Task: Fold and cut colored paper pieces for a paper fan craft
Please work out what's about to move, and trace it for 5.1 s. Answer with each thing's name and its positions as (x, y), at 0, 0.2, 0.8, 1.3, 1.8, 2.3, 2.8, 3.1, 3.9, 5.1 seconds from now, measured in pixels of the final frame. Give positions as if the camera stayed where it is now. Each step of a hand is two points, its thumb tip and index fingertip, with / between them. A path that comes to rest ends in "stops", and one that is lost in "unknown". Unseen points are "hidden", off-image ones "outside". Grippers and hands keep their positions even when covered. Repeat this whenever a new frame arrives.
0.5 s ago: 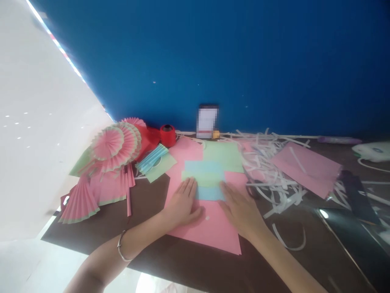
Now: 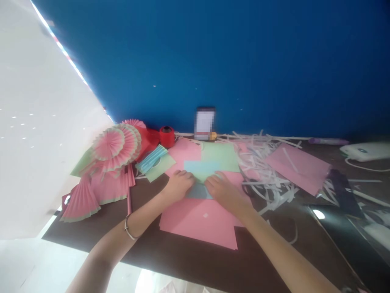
folded light green paper: (200, 177) (199, 180) (200, 197) (200, 198) (204, 199) (217, 197) (209, 196) (207, 193) (207, 197) (205, 198)
left hand: (191, 183)/(192, 185) (192, 178)/(192, 183) (192, 183)/(192, 189) (192, 187)/(194, 193) (191, 190)/(194, 196) (178, 183)/(181, 185) (196, 189)/(198, 183) (198, 188)/(200, 180) (203, 188)/(202, 196) (194, 189)/(197, 194)
right hand: (217, 185)/(211, 190) (209, 181)/(207, 186) (218, 193)/(228, 198) (210, 191)/(207, 193) (217, 190)/(215, 200) (232, 191)/(227, 194) (220, 188)/(216, 190) (217, 188)/(215, 190) (219, 192)/(226, 204) (216, 190)/(214, 196)

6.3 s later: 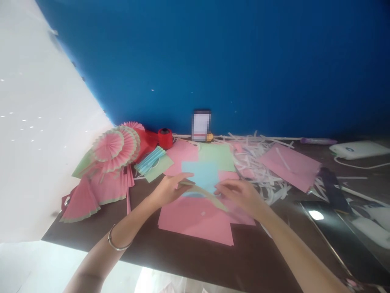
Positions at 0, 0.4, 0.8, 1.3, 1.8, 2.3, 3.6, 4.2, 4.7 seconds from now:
folded light green paper: (204, 194) (202, 191) (196, 188) (201, 188) (205, 187) (205, 189) (206, 192) (206, 203) (202, 206)
left hand: (191, 187)/(194, 175) (188, 187)/(197, 182) (185, 192)/(194, 190) (189, 182)/(190, 173) (195, 178)/(193, 163) (192, 172)/(186, 179) (197, 186)/(209, 183) (205, 178)/(206, 180) (203, 181)/(207, 185)
right hand: (217, 185)/(215, 192) (207, 195)/(206, 192) (200, 198)/(201, 197) (208, 187)/(208, 189) (207, 177)/(204, 176) (208, 180)/(207, 183) (212, 175)/(211, 175) (210, 179)/(210, 178) (210, 181)/(208, 182)

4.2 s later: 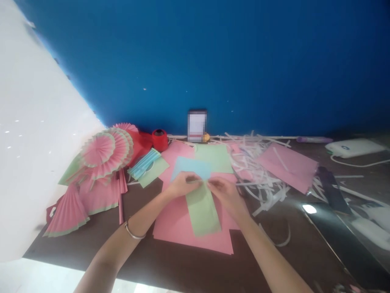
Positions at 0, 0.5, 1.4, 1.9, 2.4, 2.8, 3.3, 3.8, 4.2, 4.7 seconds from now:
folded light green paper: (202, 208) (199, 213) (199, 213) (196, 213) (193, 207) (194, 205) (194, 203) (196, 204) (195, 203) (193, 197)
left hand: (201, 182)/(202, 183) (199, 185)/(203, 189) (200, 184)/(202, 189) (201, 184)/(203, 188) (194, 182)/(195, 181) (192, 191)/(197, 182) (189, 191)/(196, 179) (187, 192)/(196, 180) (189, 192)/(196, 181) (191, 190)/(184, 173)
right hand: (207, 183)/(206, 182) (206, 185)/(205, 187) (206, 185)/(205, 187) (207, 186)/(205, 180) (203, 190)/(197, 179) (202, 189)/(195, 178) (203, 188)/(195, 177) (203, 187)/(195, 176) (206, 186)/(200, 175) (245, 185)/(246, 185)

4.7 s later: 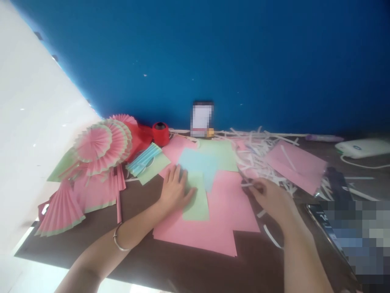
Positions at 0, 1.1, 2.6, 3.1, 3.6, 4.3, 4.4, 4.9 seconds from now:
folded light green paper: (196, 196) (192, 195) (189, 177) (178, 167) (179, 167) (183, 170) stops
black-handled scissors: (249, 183) hidden (259, 176) (216, 196) (213, 198) stops
left hand: (194, 188)/(186, 170) (187, 185)/(188, 167) (188, 180)/(186, 166) (181, 171)/(166, 158) (182, 171)/(166, 157) (187, 177)/(173, 159) stops
right hand: (252, 185)/(252, 184) (290, 177)/(297, 171) (253, 180)/(253, 180) (215, 198)/(220, 213) (214, 200)/(218, 213) (213, 200)/(213, 211) stops

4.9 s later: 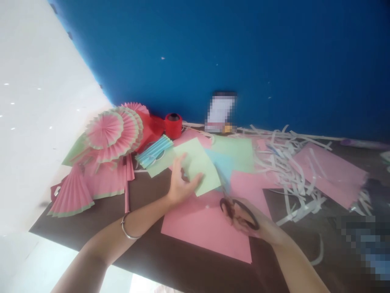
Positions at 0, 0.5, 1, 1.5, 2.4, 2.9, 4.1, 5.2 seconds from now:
left hand: (201, 174)/(186, 153) (201, 174)/(185, 153) (201, 173)/(185, 153) (200, 173)/(185, 153) (200, 173)/(185, 152) (200, 173)/(185, 152) (200, 173)/(186, 152) (202, 175)/(200, 165)
right hand: (232, 200)/(228, 214) (230, 202)/(227, 213) (227, 201)/(226, 211) stops

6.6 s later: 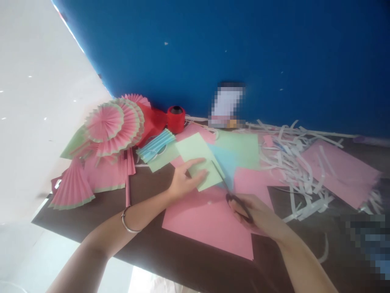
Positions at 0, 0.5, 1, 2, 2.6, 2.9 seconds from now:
folded light green paper: (200, 161) (200, 161) (201, 161) (208, 172) stops
left hand: (206, 171)/(205, 161) (206, 171)/(204, 160) (207, 173)/(204, 159) (215, 188)/(209, 161) stops

